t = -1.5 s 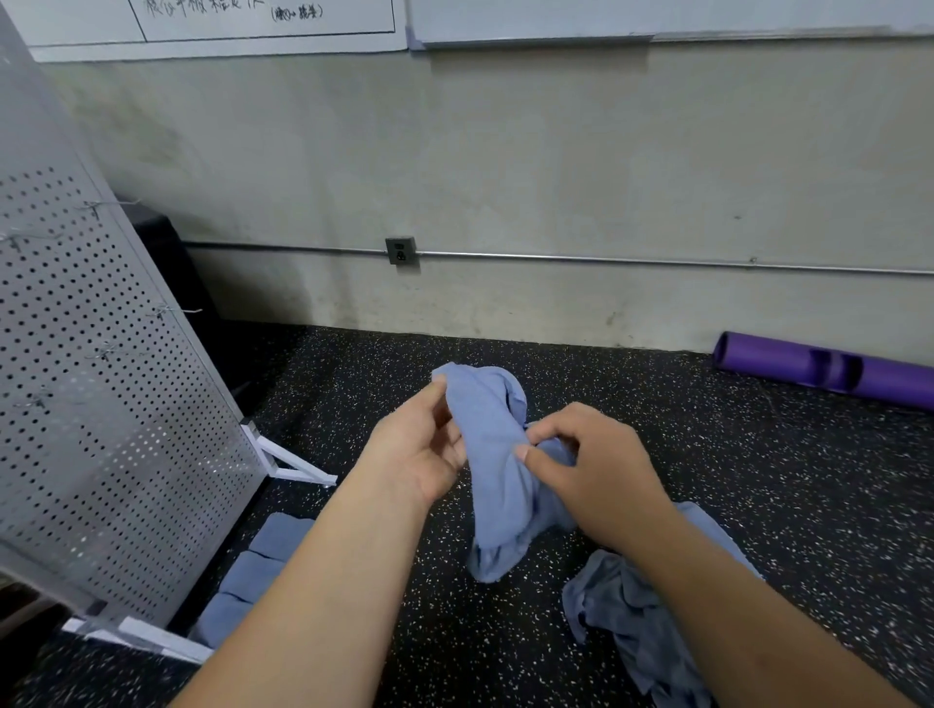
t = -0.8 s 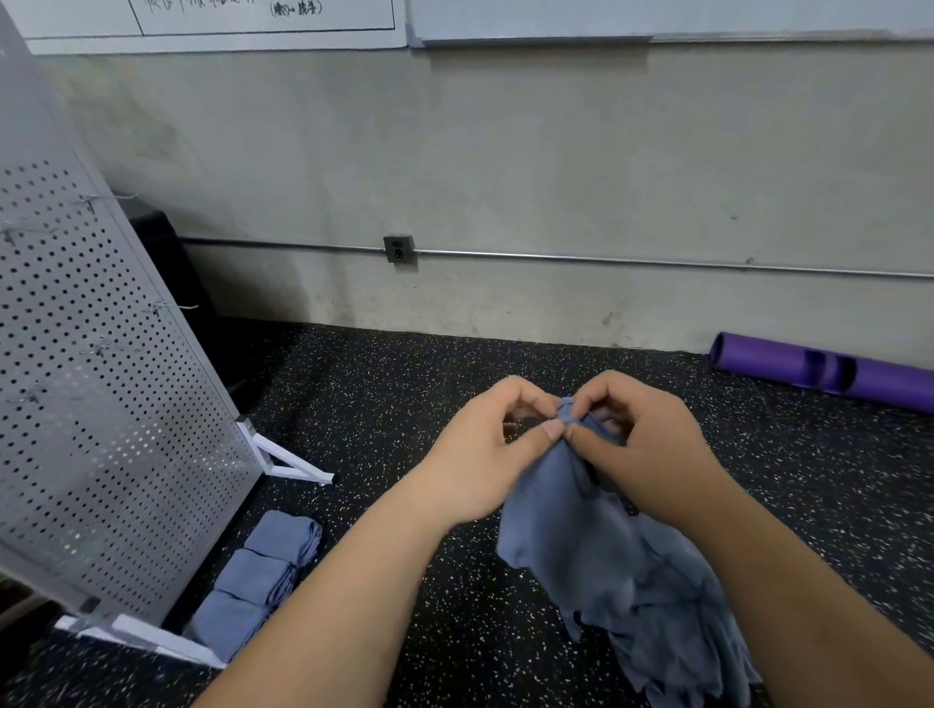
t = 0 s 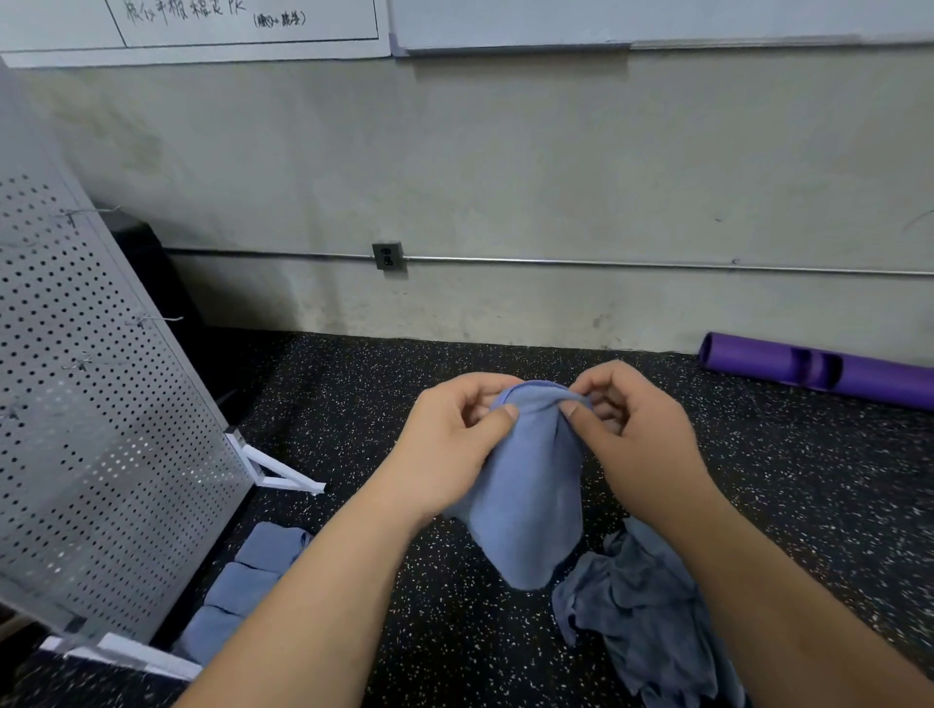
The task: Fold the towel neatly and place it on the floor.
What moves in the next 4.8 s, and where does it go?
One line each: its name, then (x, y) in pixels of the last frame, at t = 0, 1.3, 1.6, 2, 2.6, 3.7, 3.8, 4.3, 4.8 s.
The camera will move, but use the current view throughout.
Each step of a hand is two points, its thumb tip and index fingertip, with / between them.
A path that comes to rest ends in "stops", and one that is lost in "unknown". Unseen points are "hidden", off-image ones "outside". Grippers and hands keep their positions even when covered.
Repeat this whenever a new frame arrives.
blue towel: (528, 485) (525, 510) (530, 499) (561, 509) (542, 513) (467, 419) (459, 434) (434, 451) (471, 461)
left hand: (507, 411)/(522, 389) (490, 398)/(496, 405) (509, 391)/(516, 397) (543, 409)/(535, 407) (559, 447)/(523, 425) (417, 362)/(408, 320) (408, 355)/(395, 317) (380, 364)/(371, 329) (351, 380)/(359, 385)
right hand: (568, 406)/(570, 400) (566, 420)/(557, 386) (561, 406)/(561, 389) (570, 398)/(568, 381) (559, 432)/(555, 400) (509, 511)/(524, 483) (522, 503)/(534, 475) (525, 476)/(521, 479) (635, 423)/(620, 428)

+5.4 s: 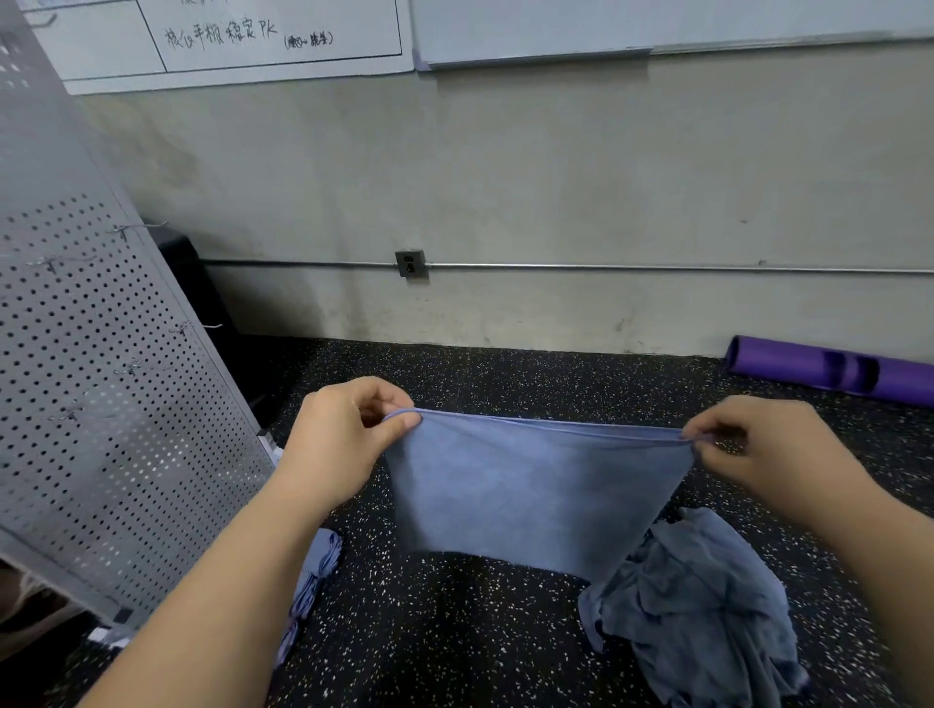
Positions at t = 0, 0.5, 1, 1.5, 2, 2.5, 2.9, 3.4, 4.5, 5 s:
blue towel: (533, 489) (542, 483) (542, 479) (538, 466) (540, 432) (561, 440) (547, 451) (566, 469) (560, 479) (563, 485)
left hand: (414, 419)/(408, 412) (419, 426)/(417, 411) (418, 405)/(408, 410) (398, 390)/(395, 394) (380, 351)/(387, 359) (410, 381)/(410, 392) (413, 381)/(414, 392) (416, 379)/(408, 395) (451, 367)/(452, 395) (535, 407)/(544, 410)
right hand: (704, 455)/(687, 445) (711, 431)/(707, 422) (725, 417)/(719, 406) (703, 425)/(713, 415) (728, 372)/(727, 373) (732, 384)/(735, 386) (725, 389)/(728, 393) (723, 387)/(724, 389) (672, 383)/(678, 392) (592, 407)/(588, 404)

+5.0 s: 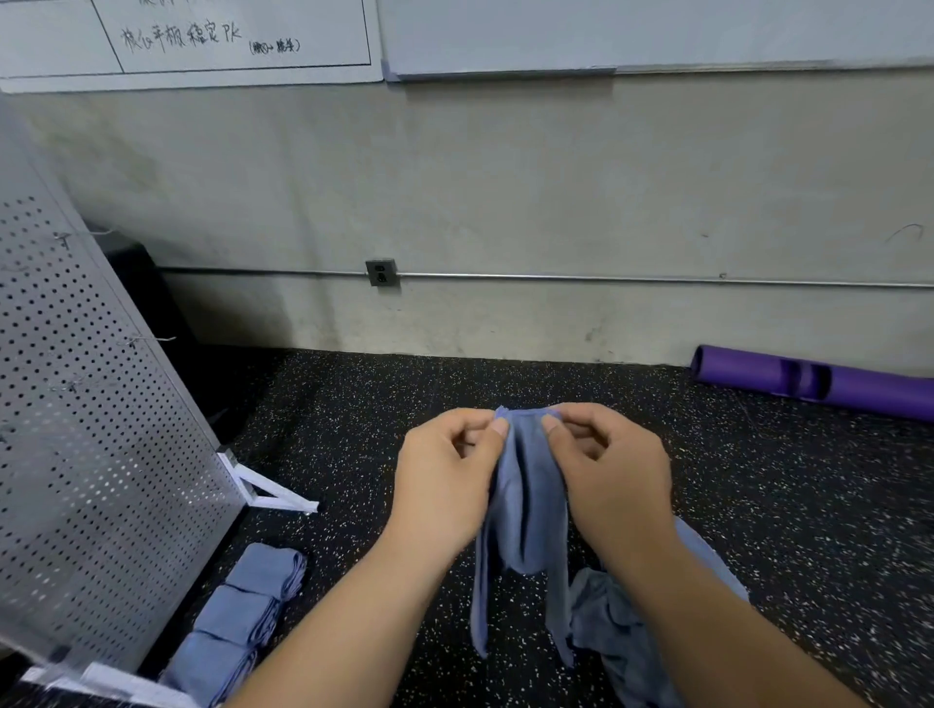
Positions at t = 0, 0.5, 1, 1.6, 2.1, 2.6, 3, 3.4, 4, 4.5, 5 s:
blue towel: (524, 504) (521, 526) (512, 540) (523, 538) (486, 521) (452, 473) (424, 460) (431, 438) (455, 434) (475, 438) (472, 425)
left hand: (496, 423)/(505, 427) (508, 438)/(516, 435) (508, 438)/(514, 439) (504, 439)/(504, 406) (465, 417)/(472, 406) (399, 369)/(400, 357) (352, 349)/(351, 338) (313, 343)/(315, 332) (323, 345)/(324, 339) (337, 356)/(346, 362) (327, 349)/(339, 349)
right hand: (552, 423)/(548, 420) (532, 436)/(530, 431) (528, 440)/(518, 424) (522, 448)/(522, 426) (522, 529)/(530, 496) (506, 574)/(514, 550) (513, 543)/(519, 550) (554, 487)/(552, 492) (594, 443)/(583, 438) (626, 416)/(618, 379) (629, 422)/(631, 390)

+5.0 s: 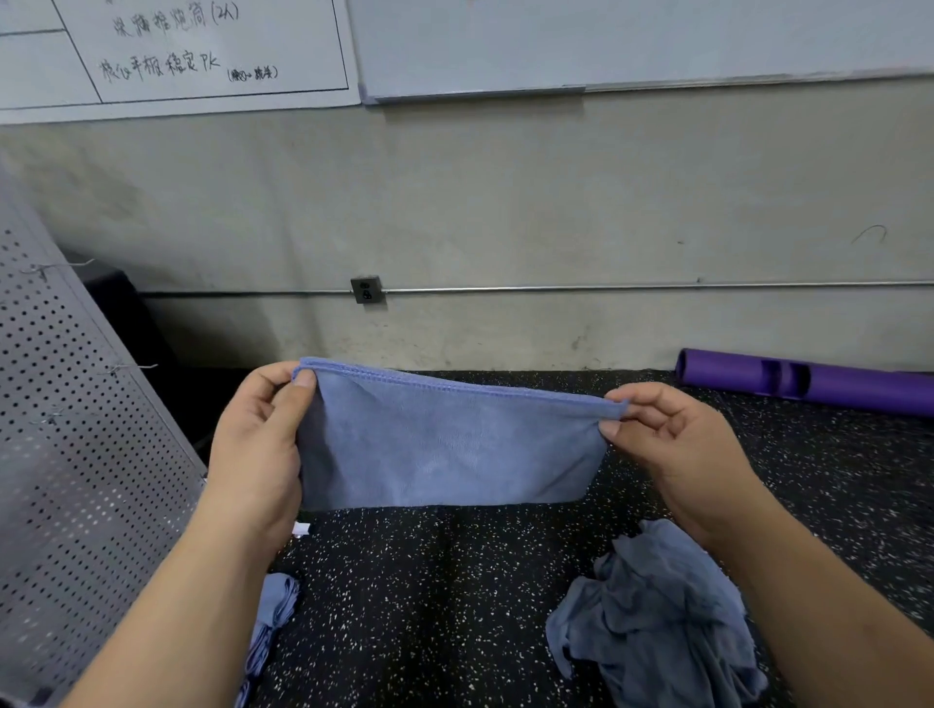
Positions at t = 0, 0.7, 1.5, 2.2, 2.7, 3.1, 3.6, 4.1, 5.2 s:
blue towel: (452, 441) (451, 437) (452, 432) (458, 428) (461, 428) (470, 428) (483, 441) (494, 447) (496, 429)
left hand: (307, 372)/(319, 372) (306, 371)/(317, 369) (294, 367)/(295, 358) (300, 368)/(296, 355) (303, 368)/(301, 352) (319, 372)/(316, 348) (331, 379)/(332, 373) (357, 382)/(369, 387) (354, 389)/(364, 395)
right hand: (605, 430)/(607, 399) (611, 428)/(610, 414) (613, 409)/(627, 391) (620, 394)/(622, 374) (620, 403)/(631, 361) (628, 400)/(627, 368) (634, 399)/(623, 383) (641, 399)/(627, 389) (636, 417)/(636, 405)

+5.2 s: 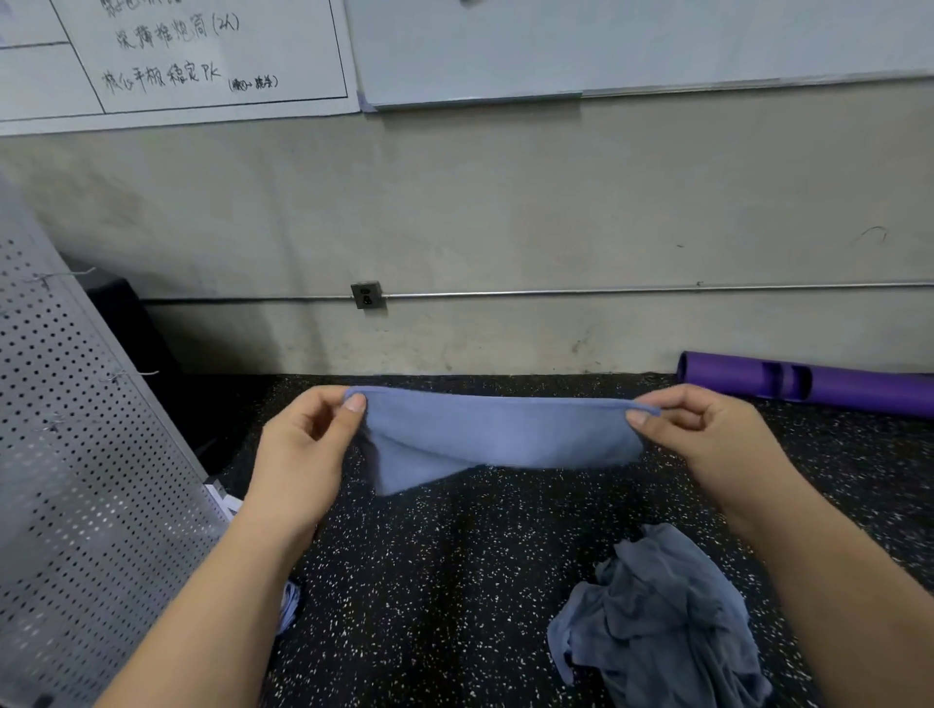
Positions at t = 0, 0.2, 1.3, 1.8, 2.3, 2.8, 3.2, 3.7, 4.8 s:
blue towel: (493, 434) (502, 461) (492, 474) (480, 461) (464, 473) (493, 466) (505, 470) (510, 463) (530, 474)
left hand: (351, 395)/(362, 400) (345, 392)/(351, 406) (355, 430)/(365, 411) (352, 445)/(367, 394) (343, 451)/(363, 393) (368, 478)/(373, 407) (382, 479)/(385, 431) (385, 474)/(395, 433) (412, 537)/(432, 491)
right hand: (633, 421)/(633, 409) (642, 401)/(647, 397) (610, 446)/(595, 411) (594, 462)/(585, 423) (586, 493)/(560, 459) (600, 463)/(594, 413) (614, 461)/(608, 418) (624, 464)/(618, 421) (648, 391)/(647, 374)

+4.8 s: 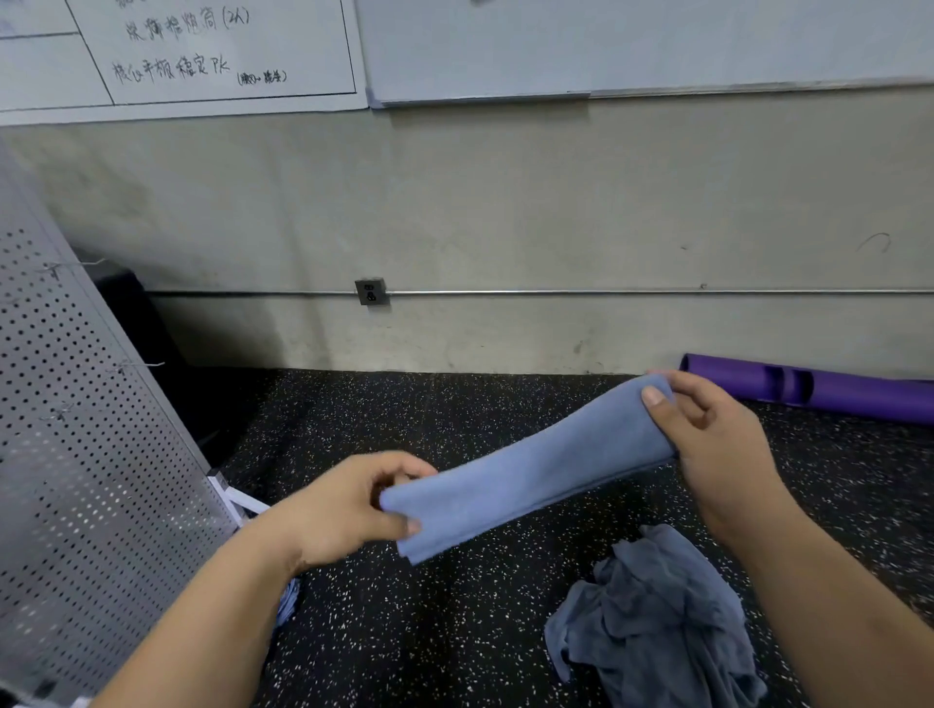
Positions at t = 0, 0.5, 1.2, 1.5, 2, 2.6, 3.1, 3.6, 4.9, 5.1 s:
blue towel: (533, 472) (533, 530) (537, 541) (514, 526) (475, 508) (498, 540) (496, 523) (490, 520) (513, 515) (520, 516)
left hand: (415, 531)/(435, 487) (542, 566)/(548, 502) (555, 504)/(572, 481) (526, 452)/(540, 459) (487, 424)/(493, 435) (473, 427)/(485, 455) (477, 451)/(460, 422) (470, 443)/(446, 398) (507, 496)/(494, 458) (516, 514)/(503, 469)
right hand: (652, 391)/(651, 375) (514, 436)/(513, 406) (528, 417)/(529, 391) (562, 393)/(571, 378) (501, 491)/(508, 476) (498, 464)/(508, 435) (501, 482)/(497, 436) (499, 485)/(498, 423) (522, 466)/(517, 445) (529, 456)/(521, 445)

